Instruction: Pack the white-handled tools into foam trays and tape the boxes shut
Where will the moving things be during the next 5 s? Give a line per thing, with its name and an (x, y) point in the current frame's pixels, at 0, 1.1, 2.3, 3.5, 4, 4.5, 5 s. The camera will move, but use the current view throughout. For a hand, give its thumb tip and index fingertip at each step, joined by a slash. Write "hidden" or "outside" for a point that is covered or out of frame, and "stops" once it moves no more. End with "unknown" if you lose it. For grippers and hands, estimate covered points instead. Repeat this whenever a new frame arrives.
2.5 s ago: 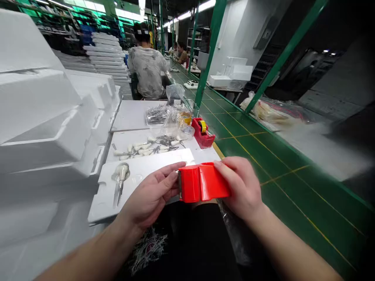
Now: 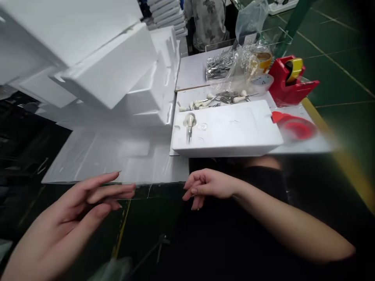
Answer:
closed white foam box: (226, 129) (226, 129) (226, 129) (226, 129) (226, 129) (218, 131) (215, 134)
long clear tape strip: hidden (217, 201) (231, 183) (218, 159) (213, 159) hidden hidden
right hand: (194, 192)/(188, 189) (246, 204)/(245, 204) (253, 187)/(254, 191) (240, 158)/(250, 161) (243, 160)/(248, 165) (240, 161)/(244, 159) (234, 172)/(232, 169)

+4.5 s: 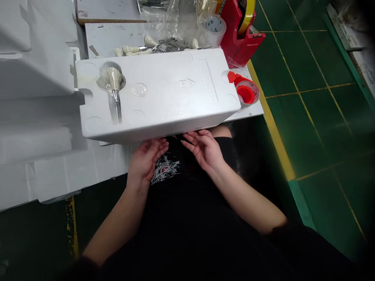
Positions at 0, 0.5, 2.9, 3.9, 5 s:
closed white foam box: (158, 94) (152, 100) hidden hidden hidden
left hand: (160, 139)/(161, 139) (147, 142)/(153, 139) (258, 107)/(242, 99) (213, 87)/(226, 24) (194, 92)/(188, 50)
right hand: (197, 135)/(201, 133) (191, 150)/(189, 147) outside (236, 71)/(250, 54) (250, 87)/(255, 91)

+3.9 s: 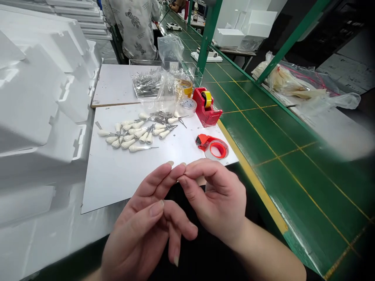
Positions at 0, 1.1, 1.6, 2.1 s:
left hand: (166, 201)/(170, 166) (160, 190)/(157, 159) unknown
right hand: (184, 181)/(187, 178) (200, 181)/(204, 183) (264, 170)/(270, 174) (269, 172)/(279, 180)

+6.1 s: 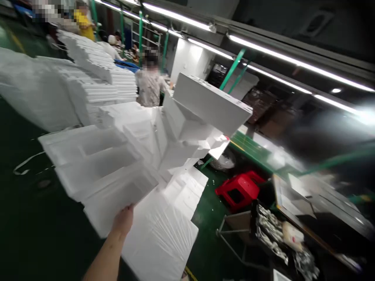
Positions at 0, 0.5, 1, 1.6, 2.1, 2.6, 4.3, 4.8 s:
white foam tray: hidden outside (262, 199) (274, 173) (258, 149) (258, 145) hidden hidden
white foam tray with tool recess: (120, 199) (191, 199) (257, 199) (253, 152) (234, 133) (238, 132) (225, 138) (225, 138)

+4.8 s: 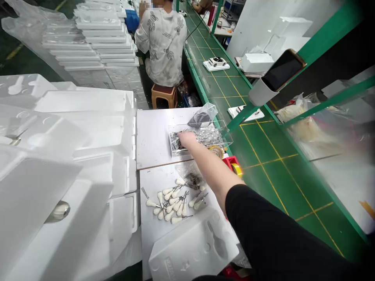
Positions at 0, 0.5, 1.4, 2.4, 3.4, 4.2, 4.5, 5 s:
white-handled tool: hidden (156, 245) outside outside (237, 270) (195, 269) (201, 271) (221, 245)
slim metal tool: hidden hidden hidden (260, 279) (240, 272) (212, 228) (216, 233) (214, 230)
right hand: (181, 143)/(180, 137) (182, 159)/(183, 160) (177, 146)/(179, 144) outside outside/(233, 275) (220, 238)/(217, 235) (224, 252)/(221, 247) (231, 251)/(228, 251)

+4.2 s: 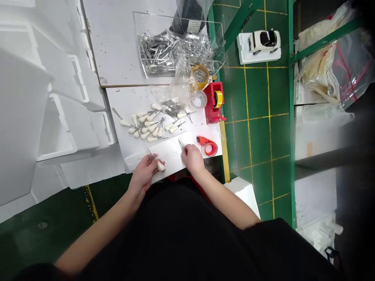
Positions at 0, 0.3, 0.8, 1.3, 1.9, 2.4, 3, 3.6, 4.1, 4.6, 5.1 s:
white-handled tool: (159, 164) (164, 165) (186, 155) stops
short clear tape strip: hidden hidden hidden hidden hidden hidden (224, 134) (244, 141) (218, 173) (187, 178) (186, 159)
left hand: (159, 158)/(157, 156) (166, 159)/(163, 156) (181, 151)/(177, 143) (184, 153)/(187, 145) (187, 155)/(193, 145) (187, 155)/(189, 139) (179, 154)/(169, 141) (236, 160)/(227, 138) (211, 176)/(209, 173) (184, 175)/(181, 176) (180, 156)/(178, 159)
right hand: (186, 151)/(184, 149) (185, 157)/(185, 155) (193, 158)/(191, 159) (189, 158)/(188, 156) (190, 159)/(188, 157) (228, 117)/(226, 117) (221, 135)/(220, 141) (244, 144)/(250, 143) (237, 174)/(222, 183) (193, 177)/(199, 182) (191, 159)/(194, 164)

